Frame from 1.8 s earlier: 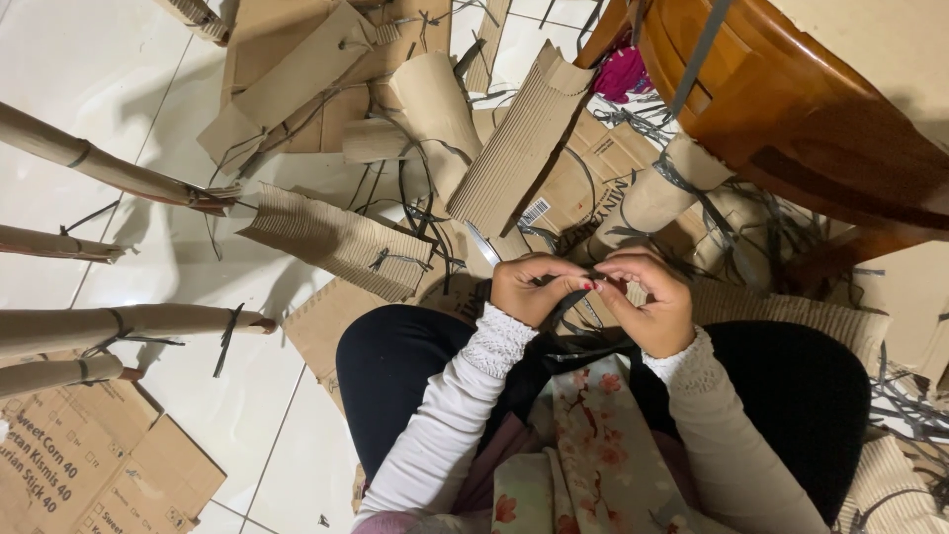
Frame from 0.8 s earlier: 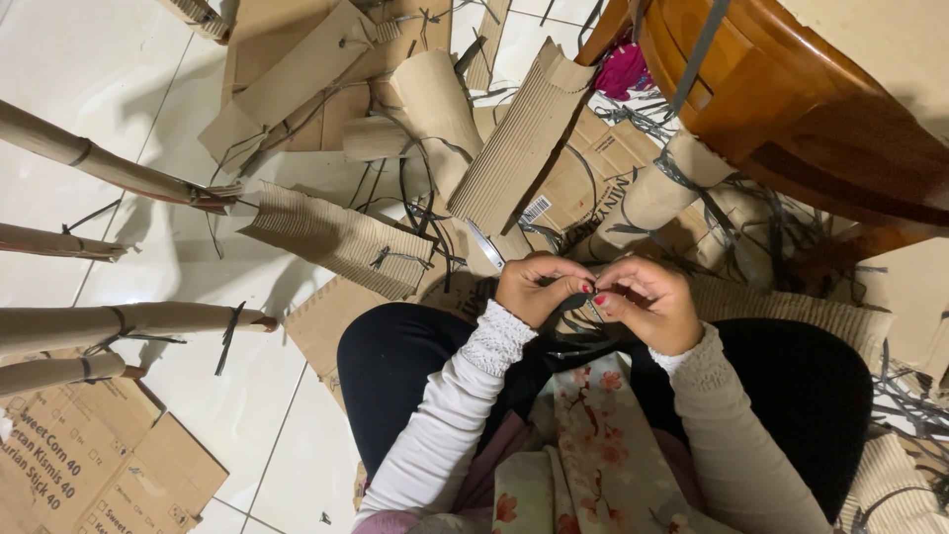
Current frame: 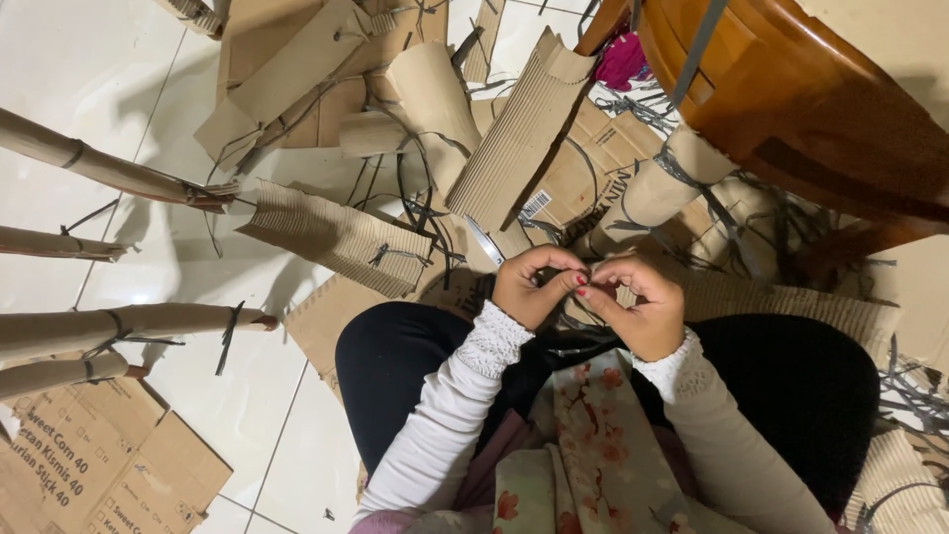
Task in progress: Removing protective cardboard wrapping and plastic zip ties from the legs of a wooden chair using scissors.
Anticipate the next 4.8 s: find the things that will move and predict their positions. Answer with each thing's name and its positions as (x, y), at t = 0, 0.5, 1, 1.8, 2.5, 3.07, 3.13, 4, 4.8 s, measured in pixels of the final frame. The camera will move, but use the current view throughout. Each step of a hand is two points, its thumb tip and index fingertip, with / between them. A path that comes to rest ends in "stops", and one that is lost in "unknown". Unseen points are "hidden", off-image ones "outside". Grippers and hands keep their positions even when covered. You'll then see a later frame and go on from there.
black plastic tie strip: (584, 277) (586, 274) (588, 274) (582, 273) (576, 272) (561, 256) (553, 260) (553, 264) (586, 277)
left hand: (593, 274)/(586, 265) (586, 267)/(579, 259) (592, 266)/(590, 253) (574, 254)/(573, 245) (570, 281)/(563, 255) (485, 222)/(470, 250) (485, 220)/(470, 253) (515, 222)/(542, 224) (545, 272)/(584, 240)
right hand: (572, 286)/(587, 276) (591, 273)/(601, 272) (588, 285)/(599, 269) (591, 272)/(592, 263) (591, 283)/(590, 291) (635, 266)/(631, 288) (608, 279)/(609, 296) (597, 288)/(595, 275) (560, 273)/(568, 259)

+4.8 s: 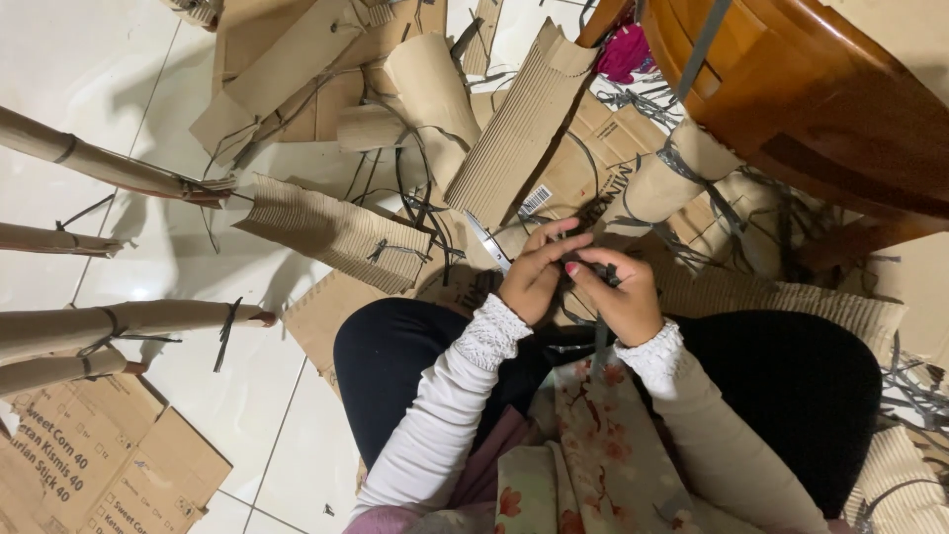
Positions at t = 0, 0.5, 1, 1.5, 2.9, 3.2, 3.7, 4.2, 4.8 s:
black plastic tie strip: (590, 273) (587, 262) (585, 262) (586, 265) (585, 264) (585, 267) (575, 267) (587, 261) (556, 279)
left hand: (549, 267)/(589, 235) (577, 256)/(578, 248) (576, 251)/(578, 247) (581, 259)/(584, 250) (589, 268)/(576, 222) (585, 266)/(573, 223) (534, 226)/(529, 215) (561, 256)/(559, 257) (503, 210)/(509, 232)
right hand: (564, 269)/(572, 255) (579, 259)/(588, 248) (581, 255)/(590, 247) (589, 256)/(595, 254) (596, 265)/(594, 251) (584, 269)/(590, 258) (590, 271)/(590, 256) (641, 236)/(626, 263) (562, 316)/(566, 265)

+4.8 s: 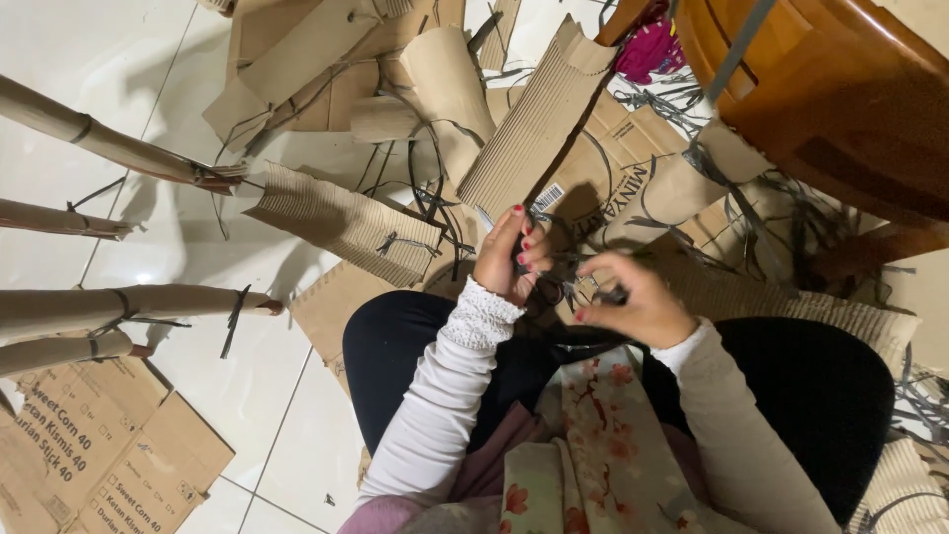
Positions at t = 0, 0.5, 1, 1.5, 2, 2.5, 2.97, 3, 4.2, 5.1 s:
black plastic tie strip: (569, 277) (604, 277) (613, 274) (621, 262) (630, 260) (603, 220) (578, 202) (576, 202) (516, 283) (672, 358)
long corrugated cardboard sheet: (535, 120) (535, 120) (535, 120) (535, 120) (535, 120) (535, 120) (535, 120) (535, 120) (535, 145) (585, 371)
left hand: (519, 205)/(524, 228) (577, 292)/(562, 285) (548, 289)/(522, 284) (571, 283)/(552, 265) (600, 260)/(594, 237) (592, 228)/(575, 190) (565, 202)/(544, 188) (560, 196)/(544, 185) (472, 213)/(461, 214) (515, 389)/(540, 369)
right hand: (574, 315)/(579, 263) (652, 261)/(656, 297) (667, 317)/(689, 317) (637, 253)/(663, 225) (641, 243)/(656, 213) (594, 207)/(610, 186) (567, 203)/(588, 196) (562, 209)/(588, 203) (532, 271)/(533, 288) (646, 354)/(641, 332)

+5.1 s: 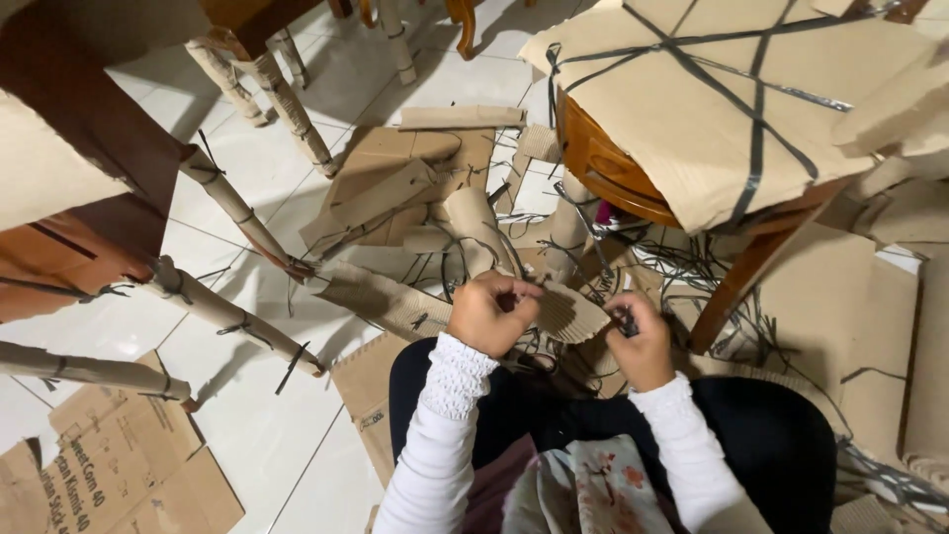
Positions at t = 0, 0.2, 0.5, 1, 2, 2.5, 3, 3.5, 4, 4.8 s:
black plastic tie strip: (623, 317) (626, 337) (621, 341) (658, 309) (605, 301) (605, 298) (593, 295) (575, 268) (575, 268) hidden
long corrugated cardboard sheet: (566, 310) (576, 327) (605, 285) (665, 272) (590, 255) (476, 232) (443, 231) (458, 240) (477, 250) (489, 257)
black-handled scissors: (507, 330) (507, 330) (507, 330) (507, 330) (507, 330) (507, 330) (507, 330) (527, 383) (575, 385) (631, 359)
left hand: (525, 299)/(539, 289) (532, 293)/(543, 286) (562, 295)/(550, 255) (573, 370)/(566, 352) (608, 356)/(558, 275) (488, 281)/(466, 260) (450, 262)/(414, 248) (461, 262)/(431, 250) (465, 261)/(449, 251) (466, 265)/(452, 254)
right hand: (610, 330)/(603, 306) (588, 339)/(581, 318) (628, 309)/(630, 295) (691, 275)/(706, 279) (575, 293)/(586, 308) (642, 284)/(639, 277) (592, 356)/(603, 312) (538, 380)/(538, 376) (571, 380)/(578, 376) (636, 368)/(648, 364)

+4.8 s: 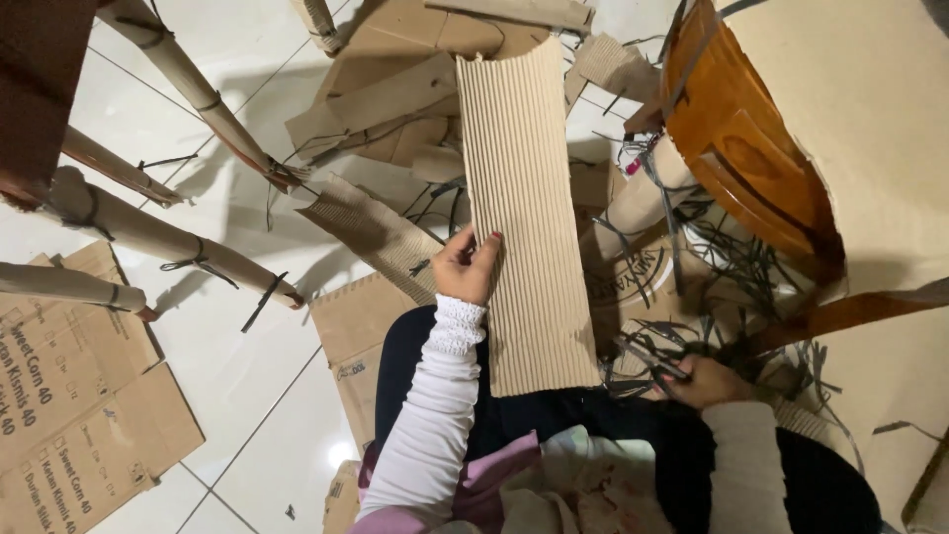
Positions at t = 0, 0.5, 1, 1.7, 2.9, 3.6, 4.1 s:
long corrugated cardboard sheet: (526, 223) (482, 218) (477, 218) (479, 220) (514, 228) (531, 239) (551, 250)
black-handled scissors: (655, 360) (611, 377) (603, 392) (586, 396) (585, 374) (591, 364) (597, 354)
left hand: (497, 233)/(482, 213) (452, 226)/(439, 212) (447, 227)/(439, 212) (454, 225)/(440, 215) (490, 235)/(480, 220) (507, 247)/(504, 240) (516, 265)/(514, 263)
right hand: (661, 375)/(673, 371) (610, 407)/(607, 415) (613, 405)/(598, 412) (589, 411)/(590, 433) (575, 401)/(580, 424) (580, 386)/(584, 421) (593, 380)/(596, 420)

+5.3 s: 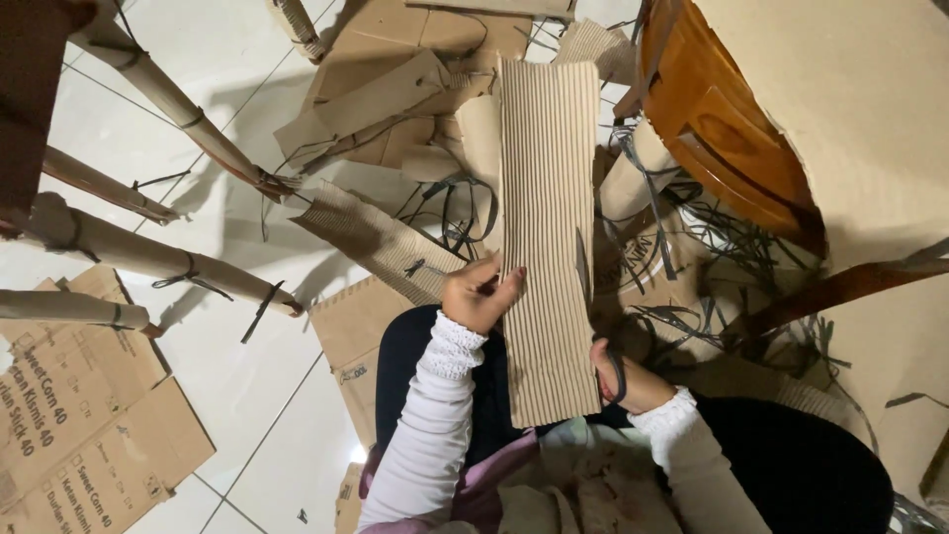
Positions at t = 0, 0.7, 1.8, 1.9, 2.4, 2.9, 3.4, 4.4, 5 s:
long corrugated cardboard sheet: (550, 245) (541, 248) (544, 271) (526, 278) (539, 296) (552, 319) (543, 321) (499, 308) (507, 317)
black-handled scissors: (592, 314) (595, 314) (591, 303) (585, 320) (587, 319) (595, 308) (583, 290) (536, 245) (553, 274)
left hand: (521, 276)/(514, 260) (516, 285)/(512, 293) (505, 281)/(506, 272) (496, 265)/(498, 260) (505, 271)/(476, 302) (520, 287)/(514, 306) (509, 300)/(499, 319) (479, 271)/(480, 279) (475, 255)/(470, 257)
right hand: (602, 338)/(604, 393) (583, 350)/(591, 381) (581, 337)/(591, 376) (581, 351)/(591, 379) (578, 351)/(583, 368) (583, 333)/(591, 368) (569, 314)/(582, 356) (526, 249)/(533, 288) (561, 303)/(559, 293)

